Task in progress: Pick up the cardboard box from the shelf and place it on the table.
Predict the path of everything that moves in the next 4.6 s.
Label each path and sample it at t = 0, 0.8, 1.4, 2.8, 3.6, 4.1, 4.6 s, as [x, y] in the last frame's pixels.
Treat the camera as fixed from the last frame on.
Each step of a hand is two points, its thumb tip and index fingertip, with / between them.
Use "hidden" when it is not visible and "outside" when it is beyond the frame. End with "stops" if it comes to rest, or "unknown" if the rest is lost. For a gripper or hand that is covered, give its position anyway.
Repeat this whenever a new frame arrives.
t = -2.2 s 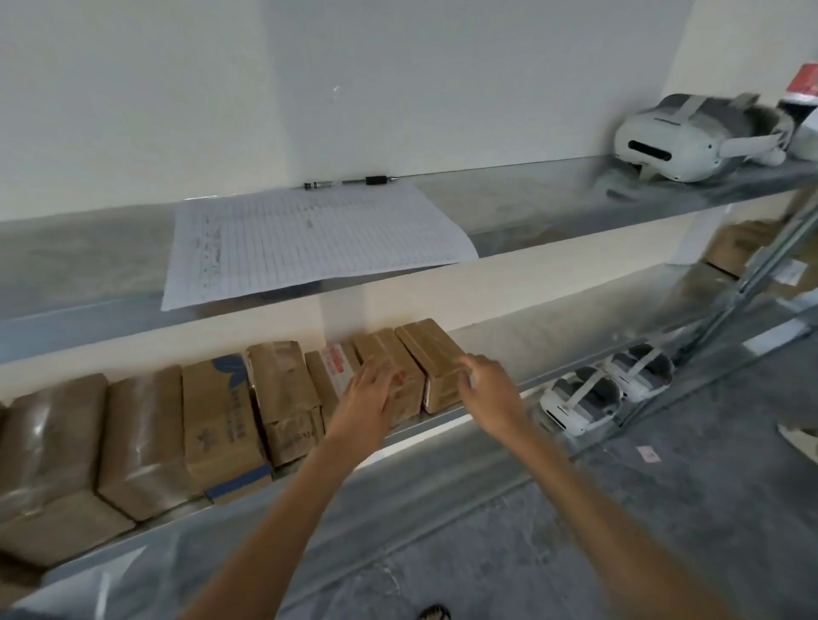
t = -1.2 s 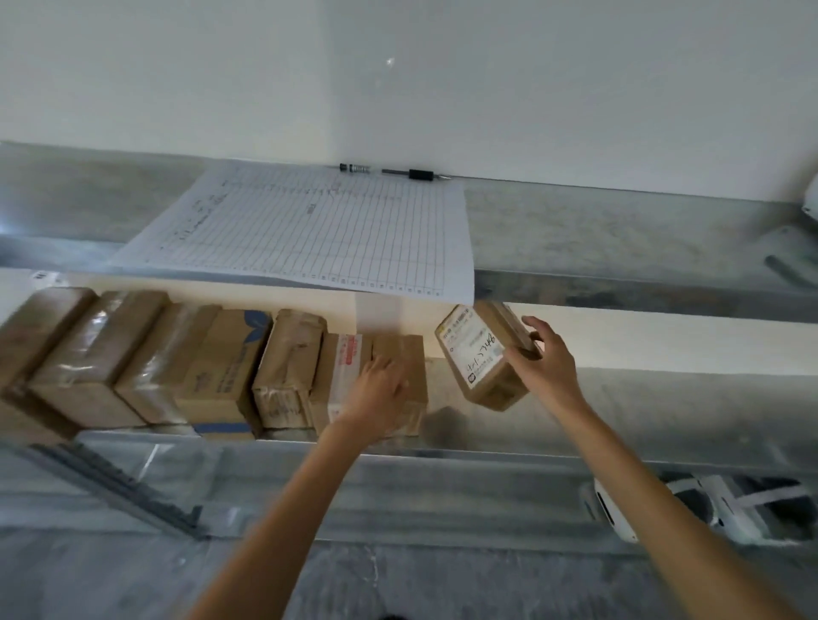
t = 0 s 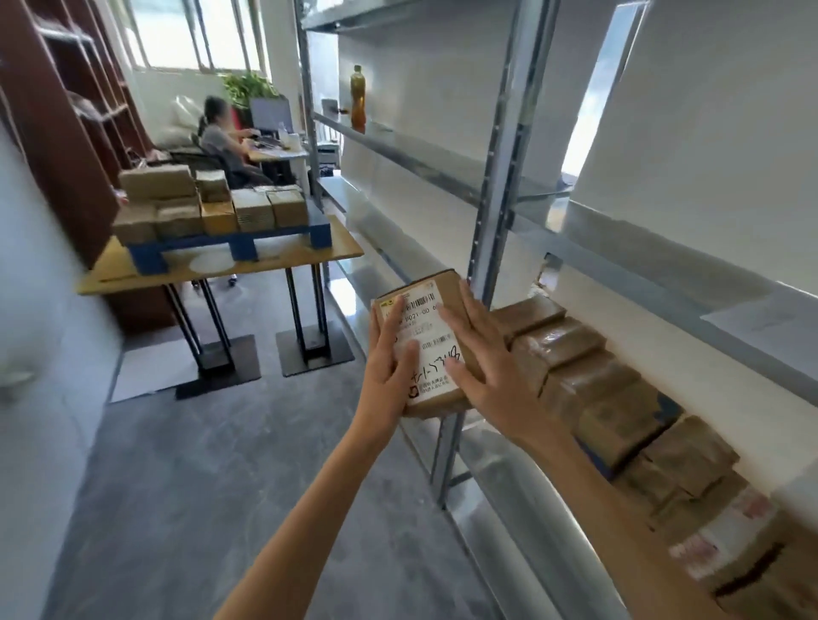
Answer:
small cardboard box with handwritten white label: [428, 343] [237, 276] [248, 219] [237, 165] [233, 158] [234, 172] [230, 173]
left hand: [412, 337]/[403, 298] [242, 281]/[235, 253] [248, 219]/[244, 204] [235, 165]/[234, 160] [231, 160]/[231, 151] [235, 173]/[234, 167] [245, 165]/[246, 160]
right hand: [447, 357]/[445, 300] [248, 275]/[250, 245] [258, 218]/[253, 204] [244, 172]/[242, 160] [242, 160]/[242, 153] [243, 172]/[241, 165] [258, 168]/[257, 163]

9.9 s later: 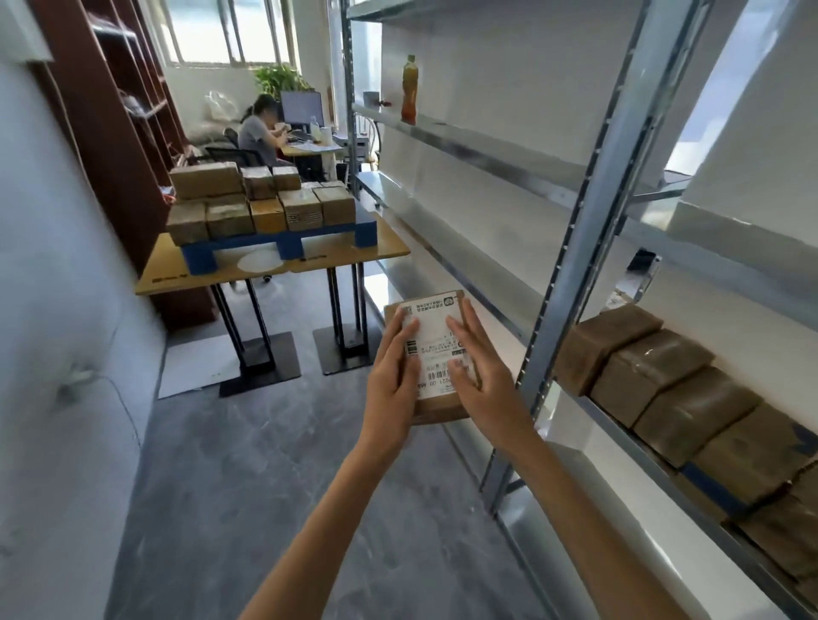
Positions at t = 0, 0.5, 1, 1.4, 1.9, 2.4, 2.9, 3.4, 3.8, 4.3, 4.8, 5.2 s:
small cardboard box with printed white label: [432, 355] [372, 320] [377, 244] [366, 228] [325, 195] [317, 184] [322, 158] [315, 154] [314, 159] [306, 168] stops
left hand: [416, 354]/[416, 321] [359, 320]/[358, 291] [368, 244]/[363, 222] [357, 230]/[352, 212] [319, 196]/[315, 180] [310, 184]/[308, 172] [316, 160]/[314, 150] [308, 154]/[307, 144] [291, 153]/[293, 149] [289, 169]/[289, 166] [308, 162]/[309, 157] [373, 175]/[378, 171]
right hand: [449, 357]/[454, 313] [378, 324]/[387, 284] [381, 242]/[388, 215] [370, 225]/[374, 203] [328, 196]/[331, 178] [320, 188]/[322, 172] [325, 164]/[325, 150] [321, 159]/[322, 149] [319, 159]/[320, 153] [311, 170]/[311, 163] [324, 162]/[325, 156] [392, 175]/[394, 174]

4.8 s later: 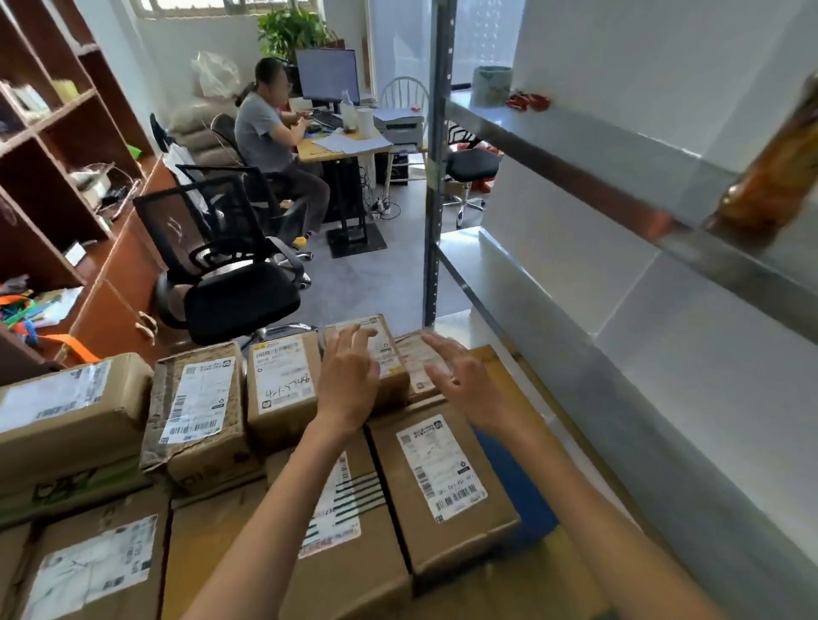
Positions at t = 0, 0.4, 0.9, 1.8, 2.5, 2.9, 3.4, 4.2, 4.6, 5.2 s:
left hand: [368, 357]/[372, 330] [640, 491]/[654, 463] outside unknown
right hand: [425, 364]/[424, 332] [782, 573]/[764, 533] unknown

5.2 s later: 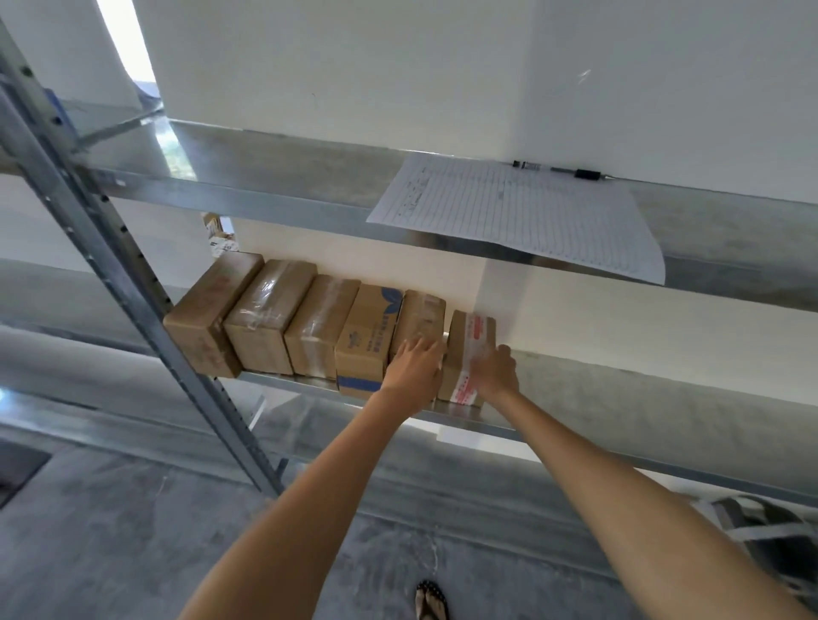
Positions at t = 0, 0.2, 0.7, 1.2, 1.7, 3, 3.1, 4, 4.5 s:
small cardboard box with red and white tape: [467, 360] [470, 349] [479, 318] [316, 367] outside outside outside outside outside
left hand: [434, 362]/[441, 344] [439, 357]/[441, 342] [436, 346]/[436, 323] [300, 360]/[277, 322] outside outside outside outside outside
right hand: [473, 352]/[486, 334] [447, 348]/[489, 328] [480, 317]/[503, 291] [356, 362]/[346, 349] outside outside outside outside outside

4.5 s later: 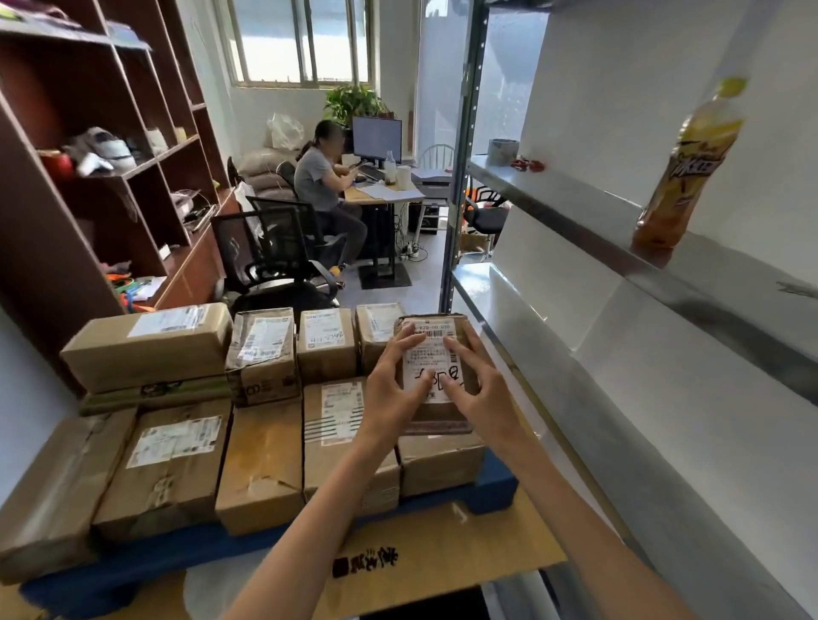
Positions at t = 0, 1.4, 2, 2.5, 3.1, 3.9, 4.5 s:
small cardboard box with red and white tape: [435, 373] [433, 319] [426, 317] [426, 317] hidden hidden hidden
left hand: [432, 371]/[424, 334] [427, 309]/[421, 294] [417, 306]/[414, 299] [481, 342]/[491, 328] unknown
right hand: [439, 377]/[448, 336] [449, 309]/[446, 291] [453, 306]/[455, 292] [559, 377]/[552, 364] unknown

